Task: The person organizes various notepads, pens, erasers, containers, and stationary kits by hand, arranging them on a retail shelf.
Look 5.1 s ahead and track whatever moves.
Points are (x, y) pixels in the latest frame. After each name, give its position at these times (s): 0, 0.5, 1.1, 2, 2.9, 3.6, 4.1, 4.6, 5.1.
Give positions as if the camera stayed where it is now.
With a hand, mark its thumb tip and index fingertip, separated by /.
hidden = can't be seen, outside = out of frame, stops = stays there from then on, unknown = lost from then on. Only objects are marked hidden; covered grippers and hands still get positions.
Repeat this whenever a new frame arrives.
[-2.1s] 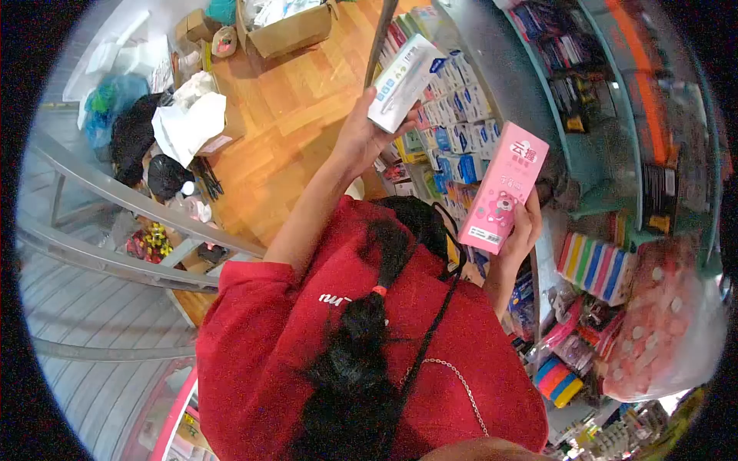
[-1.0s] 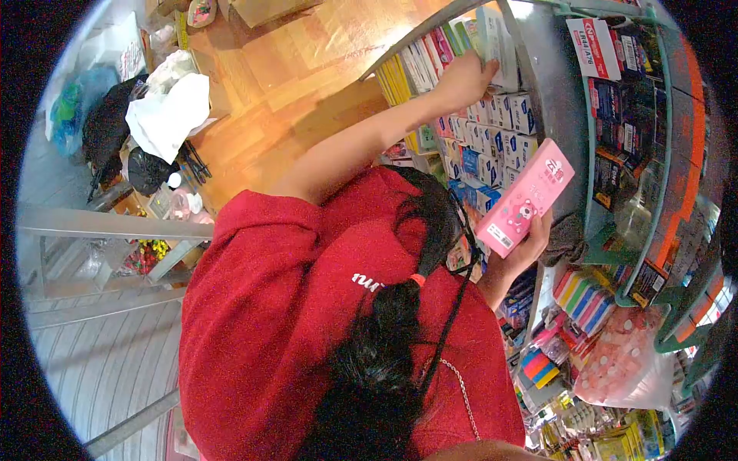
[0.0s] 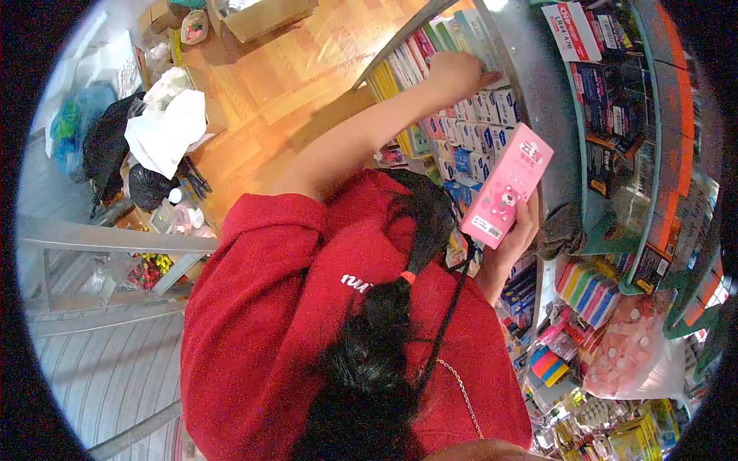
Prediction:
pink bear-print box: (506, 186) (503, 187) (444, 154) (467, 67) hidden hidden hidden hidden hidden
grey-brown cleaning cloth: (560, 228) (560, 228) (560, 228) (560, 228) (560, 228) (569, 238) (521, 316) (467, 394) (468, 391)
left hand: (500, 81)/(465, 79) (501, 84)/(479, 96) (430, 142)/(456, 118) (457, 60)/(458, 64) (471, 43)/(469, 57) (467, 37)/(462, 40) (482, 158)/(467, 163) (495, 321)/(488, 316) (537, 385)/(533, 382)
right hand: (523, 200)/(518, 173) (520, 200)/(518, 174) (473, 175)/(445, 161) (500, 165)/(501, 149) (518, 203)/(516, 192) (551, 239)/(564, 243) (512, 319)/(520, 317) (459, 395)/(466, 394) (465, 393)/(466, 391)

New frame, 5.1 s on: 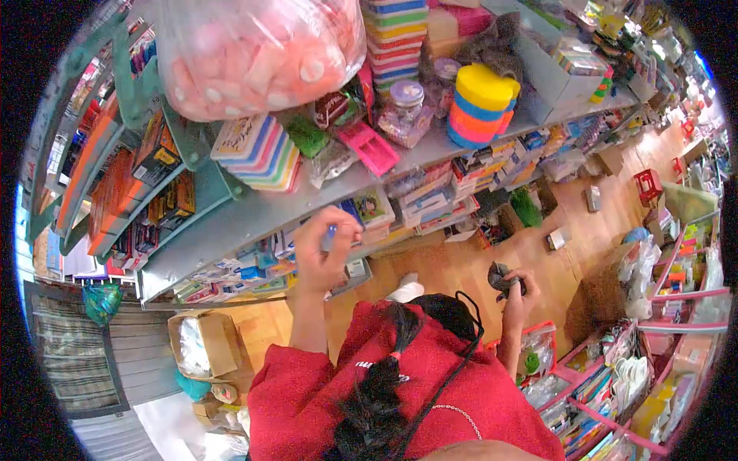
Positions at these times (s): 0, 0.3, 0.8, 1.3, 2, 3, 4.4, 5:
grey-brown cleaning cloth: (503, 279) (505, 217) (506, 183) (512, 184) (396, 237) (364, 232) (311, 174) (332, 162)
maroon and white OFFICE packet: (334, 109) (334, 109) (337, 110) (353, 126) (372, 188) (359, 186) (303, 126) (322, 111)
short stack of multicolored flat cases: (258, 152) (258, 152) (258, 152) (258, 152) (258, 152) (241, 144) (234, 120) (232, 119)
left hand: (350, 221)/(352, 227) (364, 137)/(365, 139) (353, 115)/(330, 95) (367, 149)/(349, 140) (356, 240)/(325, 210) (254, 171)/(226, 164) (269, 118)/(224, 144) (276, 116)/(227, 141)
right hand: (515, 278)/(509, 278) (523, 215)/(518, 215) (517, 173)/(512, 174) (518, 170)/(514, 176) (376, 194)/(374, 186) (362, 182)/(355, 178) (316, 133)/(302, 107) (334, 133)/(345, 94)

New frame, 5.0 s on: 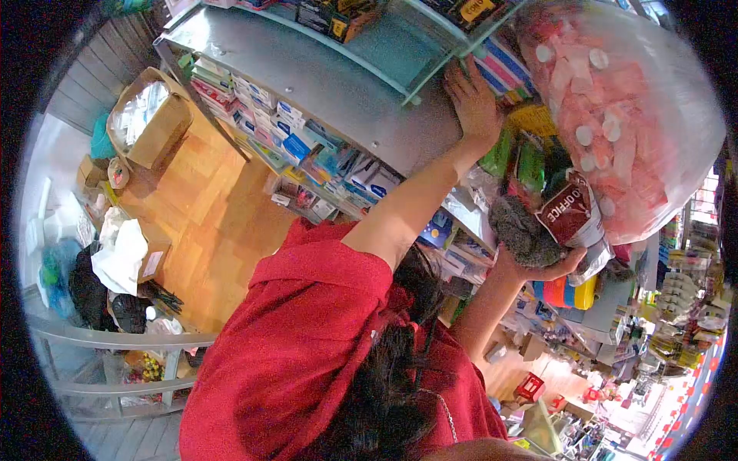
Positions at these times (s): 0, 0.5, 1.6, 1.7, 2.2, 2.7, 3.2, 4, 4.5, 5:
grey-brown cleaning cloth: (525, 233) (504, 257) (460, 264) (459, 263) (455, 256) (358, 114) (326, 73) stops
maroon and white OFFICE packet: (577, 221) (559, 243) (445, 109) (445, 106) (452, 97) (444, 112) stops
short stack of multicolored flat cases: (503, 69) (486, 78) stops
green whiteboard eraser in clear bag: (497, 154) (497, 154) (497, 154) (497, 154) (497, 154) (497, 154) (498, 142) (477, 142) (490, 161) (490, 161)
green whiteboard eraser in clear bag: (530, 166) (530, 166) (530, 166) (530, 166) (530, 166) (530, 166) (530, 166) (530, 166) (529, 164) (526, 152)
left hand: (502, 107)/(463, 59) (491, 133)/(476, 86) (454, 155)/(459, 124) (454, 149)/(453, 123) (472, 138)/(474, 105) (369, 127)/(377, 93) (330, 68)/(318, 31) (288, 63)/(290, 43) (438, 157)/(447, 144) (467, 193)/(476, 174)
right hand: (570, 253)/(582, 223) (566, 261)/(564, 235) (508, 237)/(508, 219) (507, 237)/(505, 220) (508, 231)/(499, 218) (482, 171)/(494, 164) (472, 148)/(500, 142) (476, 151)/(493, 141) (522, 155)/(543, 153) (510, 160)/(536, 154)

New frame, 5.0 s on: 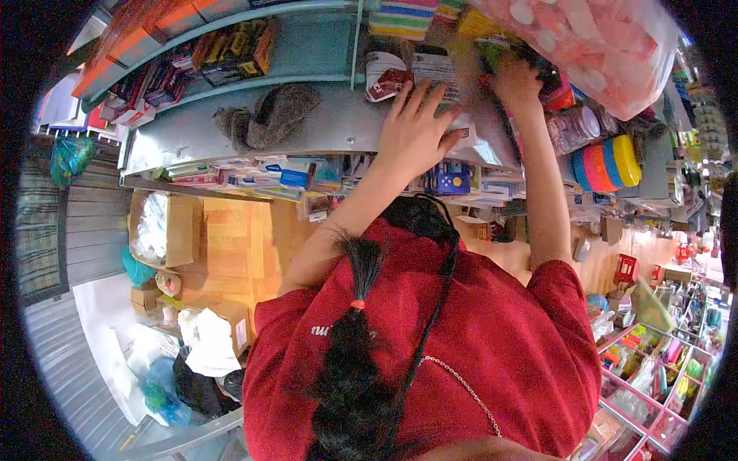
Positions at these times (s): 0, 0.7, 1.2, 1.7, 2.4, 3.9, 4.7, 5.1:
green whiteboard eraser in clear bag: (496, 55) (440, 56) (440, 66) (440, 66) (440, 66) (440, 66) (440, 66) hidden
pink and black eraser in clear bag: (558, 95) (558, 95) (505, 70) (504, 64) (402, 53) (395, 52) stops
pink and black eraser in clear bag: (534, 137) (534, 137) (534, 137) (534, 137) (534, 137) (520, 104) (488, 76) (442, 63)
left hand: (459, 133)/(457, 110) (448, 126)/(448, 100) (455, 119)/(450, 91) (463, 129)/(451, 80) (386, 101)/(411, 71) (421, 94)/(413, 67) stops
right hand: (485, 73)/(506, 53) (457, 74)/(463, 68) (500, 50)/(517, 48) (511, 72)/(511, 50) (431, 69)/(437, 55) (496, 99)/(515, 80) (507, 76)/(500, 65) (454, 63)/(468, 57)

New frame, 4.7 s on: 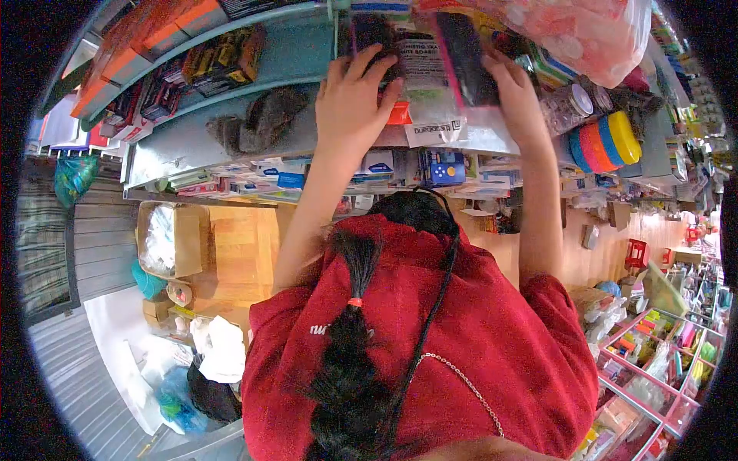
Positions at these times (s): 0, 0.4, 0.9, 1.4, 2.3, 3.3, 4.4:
grey cleaning cloth: (638, 104) (638, 104) (638, 104) (638, 104) (638, 104) (638, 104) (653, 129)
pink and black eraser in clear bag: (466, 60) (420, 52) (418, 36) (424, 55) stops
small black wrapped eraser: (515, 48) (515, 48) (515, 48) (516, 59) (474, 61) (457, 54) (457, 54)
left hand: (399, 83)/(391, 58) (397, 83)/(391, 57) (435, 85)/(431, 51) (443, 94)/(444, 60) (442, 94)/(442, 61) (475, 75)/(466, 54) (650, 122)/(653, 115)
right hand: (487, 58)/(481, 49) (433, 51)/(448, 44) (431, 53)/(440, 45) (506, 72)/(528, 56) (466, 55)/(467, 48) (645, 144)/(651, 131) (651, 206)/(649, 201)

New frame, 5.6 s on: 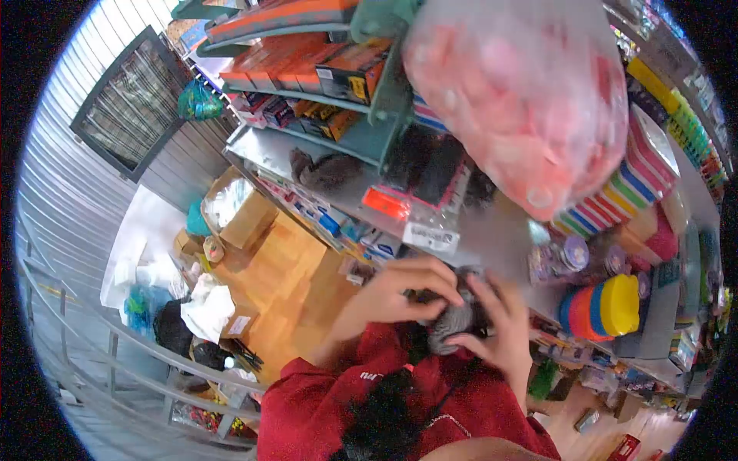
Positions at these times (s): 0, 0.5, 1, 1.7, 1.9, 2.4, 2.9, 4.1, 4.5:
grey-brown cleaning cloth: (325, 171) (329, 168) (330, 188) (330, 188) (355, 215) (550, 379) (548, 370) (621, 408) (669, 395)
grey cleaning cloth: (458, 313) (407, 253) (473, 255) (487, 255) (502, 305) (524, 409) (531, 387) (616, 390) (656, 397)
clear jar with purple lid: (559, 258) (559, 258) (559, 258) (559, 258) (559, 258) (559, 258) (559, 258) (547, 174) (582, 199)
left hand: (441, 306)/(456, 299) (327, 166)/(320, 150) (315, 187)/(321, 173) (331, 190)/(332, 180) (357, 218)/(358, 207) (514, 409)/(549, 389) (552, 289)/(545, 244) (528, 184)/(532, 161) (528, 256)/(538, 250)
right hand: (452, 335)/(476, 278) (406, 274)/(405, 228) (475, 266)/(471, 232) (489, 272)/(500, 241) (509, 325)/(511, 294) (525, 414)/(544, 387) (547, 383)/(558, 372) (616, 434)/(633, 408) (670, 393)/(673, 392)

